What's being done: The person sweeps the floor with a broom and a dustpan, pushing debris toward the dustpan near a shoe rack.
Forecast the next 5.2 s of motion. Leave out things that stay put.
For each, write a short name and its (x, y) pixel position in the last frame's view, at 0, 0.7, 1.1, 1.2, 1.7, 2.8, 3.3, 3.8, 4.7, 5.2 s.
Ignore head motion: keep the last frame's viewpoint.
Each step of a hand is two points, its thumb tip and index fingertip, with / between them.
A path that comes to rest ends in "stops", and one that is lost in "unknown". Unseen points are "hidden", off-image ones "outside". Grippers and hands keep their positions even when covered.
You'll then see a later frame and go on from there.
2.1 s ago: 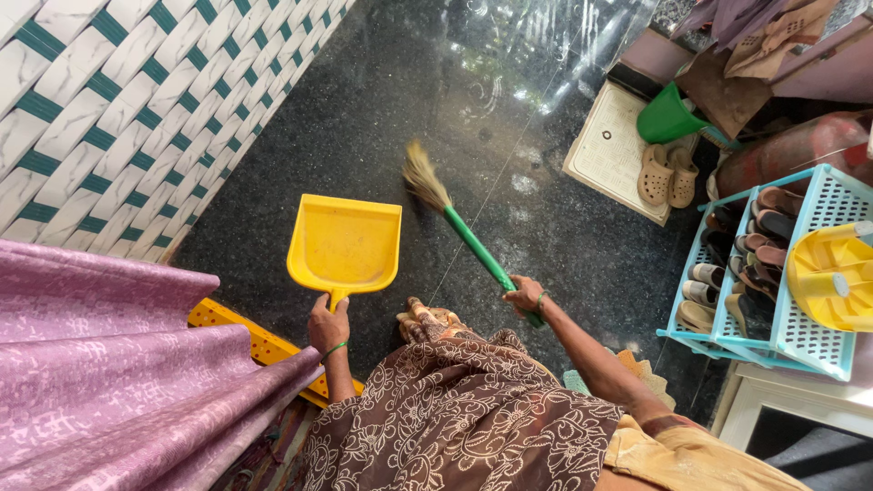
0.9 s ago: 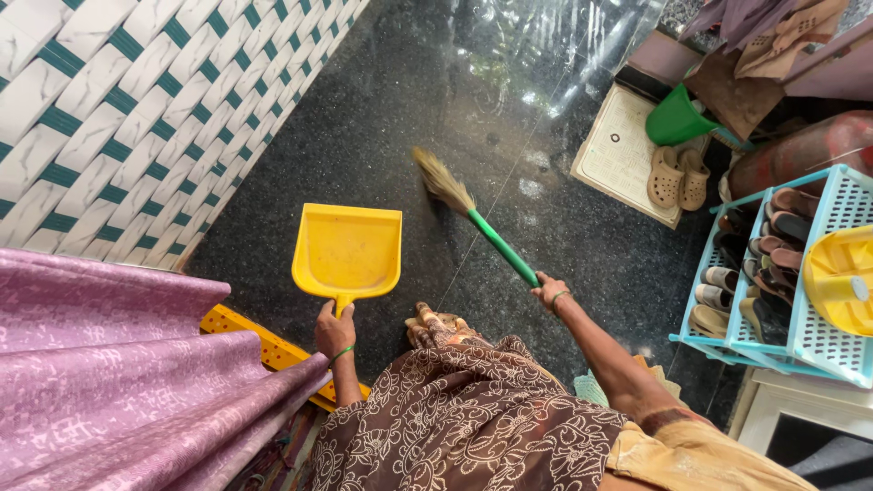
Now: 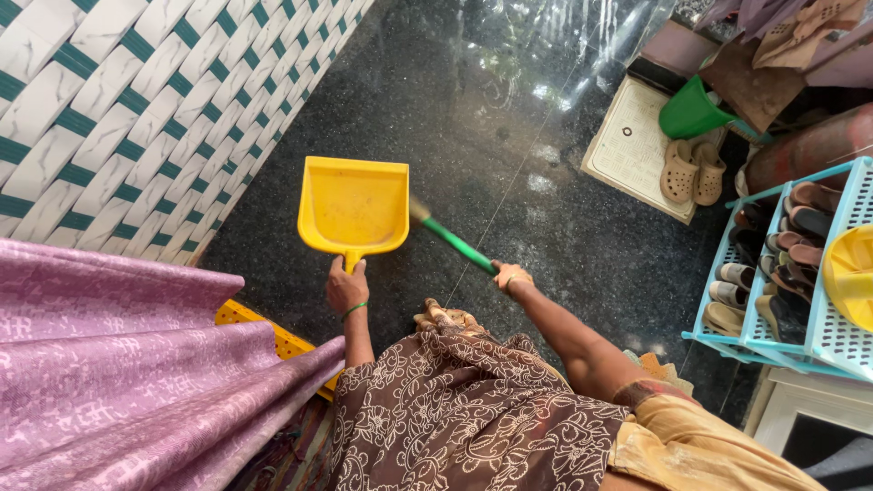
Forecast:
yellow plastic dustpan: (355, 207) (369, 200) (359, 210) (358, 213) (340, 218) (345, 217) (347, 220) (346, 224) (354, 224) (354, 220)
grass broom with green handle: (436, 228) (531, 223) (496, 219) (476, 211) (475, 228) (455, 228) (394, 279) (460, 200) (478, 283) (497, 214)
right hand: (495, 276)/(486, 259) (546, 303)/(552, 288) (509, 275)/(511, 264) (499, 267)/(502, 257) (542, 321)/(542, 314) (503, 299)/(505, 279) (470, 301)/(457, 291) (478, 249)/(480, 240) (556, 326)/(550, 320) (541, 282)/(543, 272)

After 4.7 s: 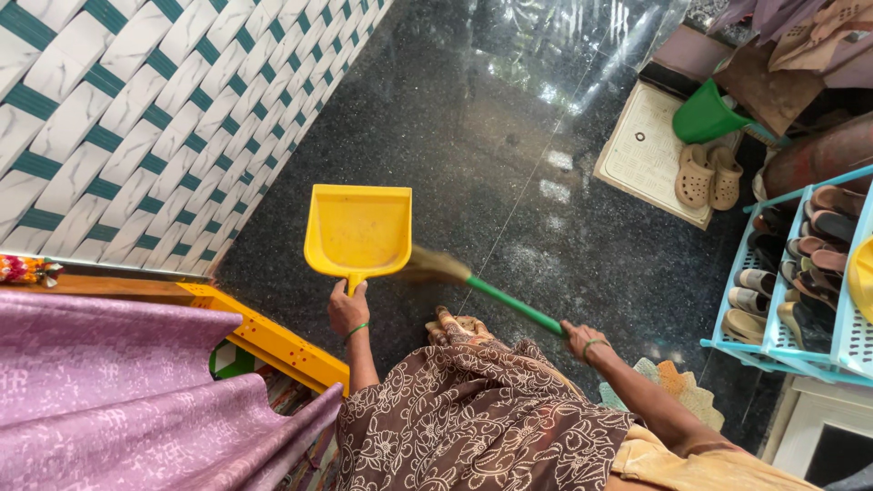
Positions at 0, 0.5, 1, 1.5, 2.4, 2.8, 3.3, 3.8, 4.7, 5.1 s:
yellow plastic dustpan: (359, 232) (359, 228) (355, 233) (349, 239) (355, 235) (345, 238) (348, 240) (352, 242) (337, 240) (347, 235)
grass broom with green handle: (484, 288) (502, 219) (561, 255) (484, 215) (479, 256) (463, 225) (436, 273) (463, 226) (522, 244) (462, 237)
left hand: (364, 281)/(346, 278) (364, 278)/(346, 274) (361, 283)/(344, 280) (356, 288)/(339, 285) (361, 286)/(343, 282) (353, 287)/(337, 284) (356, 290)/(338, 286) (359, 293)/(341, 290) (346, 290)/(330, 289) (353, 285)/(337, 283)
right hand: (564, 331)/(557, 324) (547, 287)/(549, 276) (550, 302)/(557, 300) (516, 273)/(518, 261) (509, 308)/(505, 306) (512, 298)/(508, 278) (500, 330)/(485, 304) (490, 278)/(490, 258) (575, 309)/(574, 294) (510, 312)/(510, 300)

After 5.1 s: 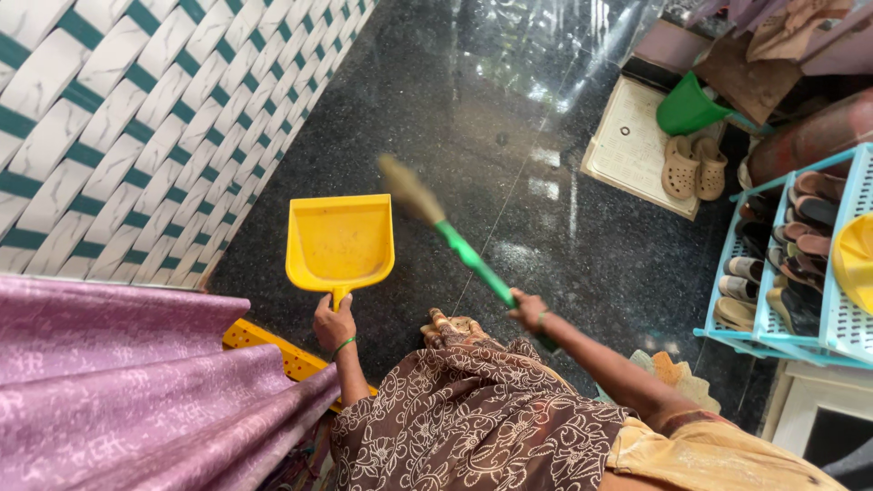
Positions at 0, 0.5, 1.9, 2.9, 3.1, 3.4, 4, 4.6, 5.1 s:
yellow plastic dustpan: (341, 244) (349, 247) (396, 248) (398, 262) (409, 264) (407, 266) (408, 259) (404, 261) (401, 264)
grass broom with green handle: (456, 241) (415, 243) (501, 234) (484, 245) (498, 230) (557, 244) (499, 242) (486, 287) (484, 228)
left hand: (349, 294)/(333, 292) (355, 299)/(338, 297) (398, 297)/(381, 293) (400, 311)/(383, 307) (406, 313)/(389, 307) (402, 313)/(386, 307) (402, 307)/(385, 301) (398, 310)/(383, 304) (398, 313)/(382, 308)
right hand: (507, 313)/(507, 301) (451, 283)/(445, 262) (548, 285)/(537, 273) (514, 299)/(520, 275) (538, 301)/(543, 275) (559, 303)/(570, 297) (538, 310)/(540, 295) (559, 336)/(548, 326) (525, 292)/(528, 279)

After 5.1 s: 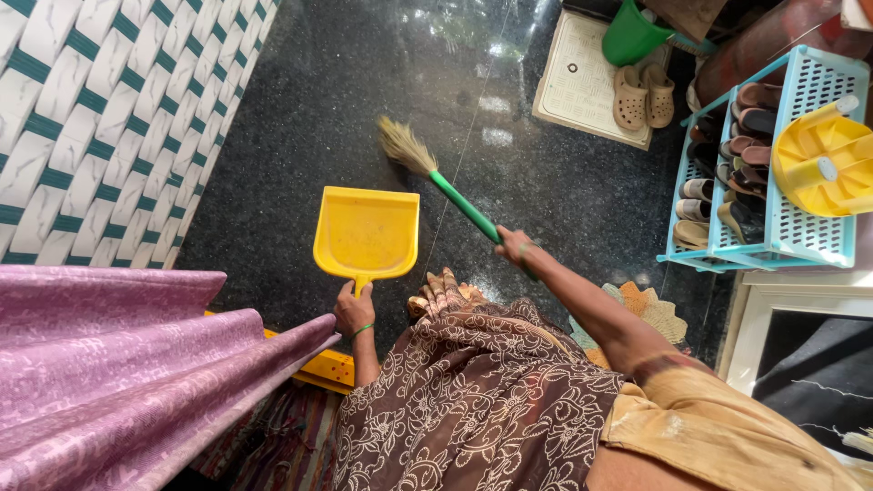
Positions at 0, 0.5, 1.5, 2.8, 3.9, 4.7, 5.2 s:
yellow plastic dustpan: (367, 235) (364, 234) (355, 238) (365, 241) (355, 245) (348, 248) (338, 250)
grass broom with green handle: (447, 190) (512, 256) (419, 253) (551, 238) (487, 235) (472, 204) (447, 244)
left hand: (370, 284)/(353, 281) (366, 283)/(351, 280) (361, 289)/(346, 287) (368, 293)/(351, 290) (361, 296)/(344, 294) (354, 300)/(339, 297) (347, 301)/(332, 300)
right hand: (495, 248)/(497, 235) (588, 311)/(574, 287) (462, 262)/(455, 260) (559, 303)/(567, 288) (577, 325)/(574, 303) (533, 273)/(538, 262) (523, 281)/(513, 264)

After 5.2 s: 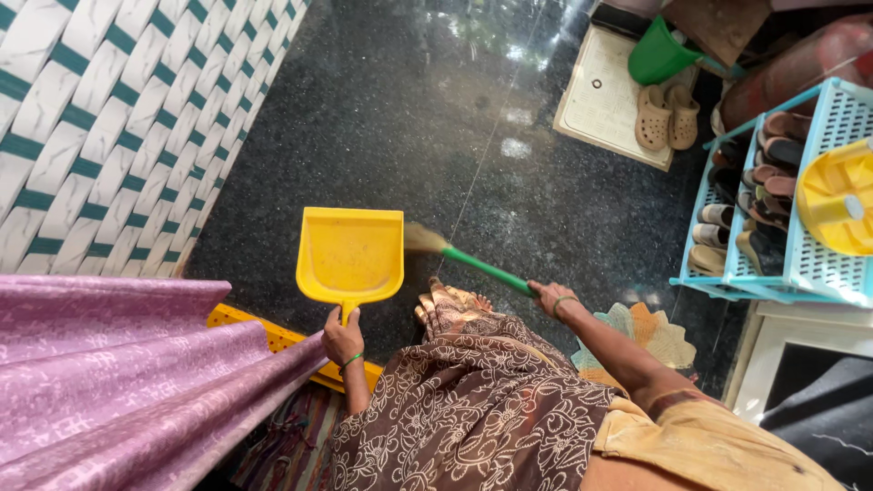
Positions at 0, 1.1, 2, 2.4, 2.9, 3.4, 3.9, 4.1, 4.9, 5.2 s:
grass broom with green handle: (458, 256) (395, 233) (494, 231) (543, 187) (472, 196) (519, 237) (468, 246) (463, 224) (506, 244) (487, 195)
left hand: (357, 308)/(341, 306) (340, 314)/(325, 311) (353, 311)/(337, 306) (356, 315)/(340, 310) (361, 315)/(344, 309) (364, 313)/(348, 307) (361, 306)/(345, 300) (363, 306)/(346, 301) (354, 313)/(338, 309) (357, 312)/(341, 309)
right hand: (533, 299)/(524, 281) (415, 255)/(409, 235) (538, 314)/(543, 289) (541, 234)/(552, 228) (534, 258)/(526, 234) (568, 335)/(575, 298) (501, 298)/(499, 290) (504, 283)/(506, 265) (578, 288)/(572, 278) (534, 250)/(537, 241)

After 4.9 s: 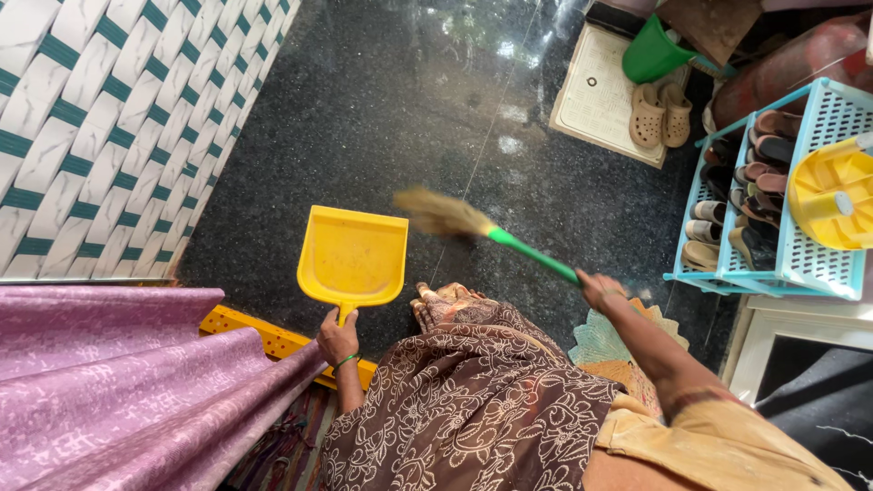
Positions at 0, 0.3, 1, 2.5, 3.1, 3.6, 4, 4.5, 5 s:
yellow plastic dustpan: (353, 258) (357, 258) (348, 255) (357, 251) (363, 251) (368, 245) (365, 249) (359, 252) (356, 254)
grass broom with green handle: (506, 240) (486, 190) (417, 245) (492, 193) (540, 261) (499, 193) (542, 244) (467, 177) (466, 176)
right hand: (578, 282)/(572, 272) (533, 246)/(537, 236) (476, 268)/(468, 272) (538, 250)/(536, 231) (611, 321)/(602, 298) (553, 267)/(557, 245) (541, 303)/(549, 292) (489, 239)/(494, 224) (527, 251)/(517, 234)

